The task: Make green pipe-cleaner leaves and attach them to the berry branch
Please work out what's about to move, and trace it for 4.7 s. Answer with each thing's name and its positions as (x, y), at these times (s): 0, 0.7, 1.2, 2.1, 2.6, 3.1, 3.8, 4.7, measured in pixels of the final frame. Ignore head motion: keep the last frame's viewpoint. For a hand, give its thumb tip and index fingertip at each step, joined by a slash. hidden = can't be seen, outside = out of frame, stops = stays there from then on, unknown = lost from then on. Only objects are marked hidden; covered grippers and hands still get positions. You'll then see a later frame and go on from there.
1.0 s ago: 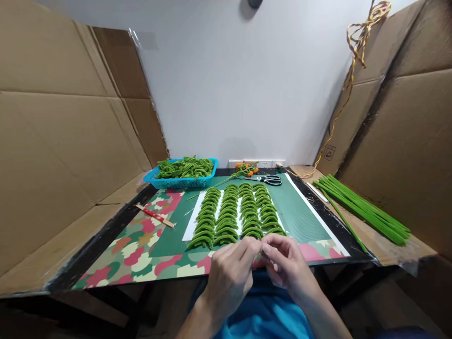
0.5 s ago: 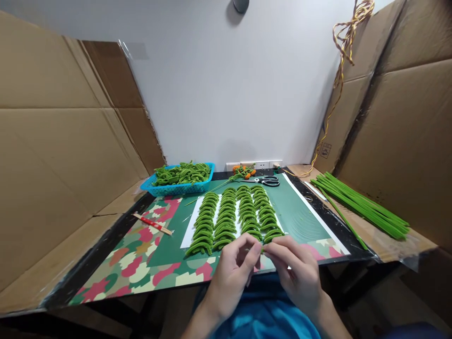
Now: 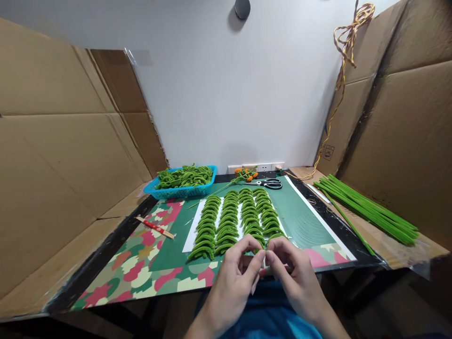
small green pipe-cleaner piece: (265, 254) (266, 258) (271, 264) (267, 255) (267, 249) (266, 253) (268, 253) (273, 253)
left hand: (265, 250)/(264, 261) (268, 248)/(264, 265) (270, 271)/(275, 285) (268, 252)/(263, 263) (266, 250)/(264, 254) (265, 252)/(261, 257) (265, 258)/(267, 263) (270, 260)/(273, 265)
right hand: (268, 253)/(268, 260) (278, 261)/(265, 259) (273, 261)/(272, 271) (275, 255)/(269, 259) (272, 255)/(269, 253) (271, 258)/(266, 258) (273, 260)/(268, 260) (278, 256)/(275, 258)

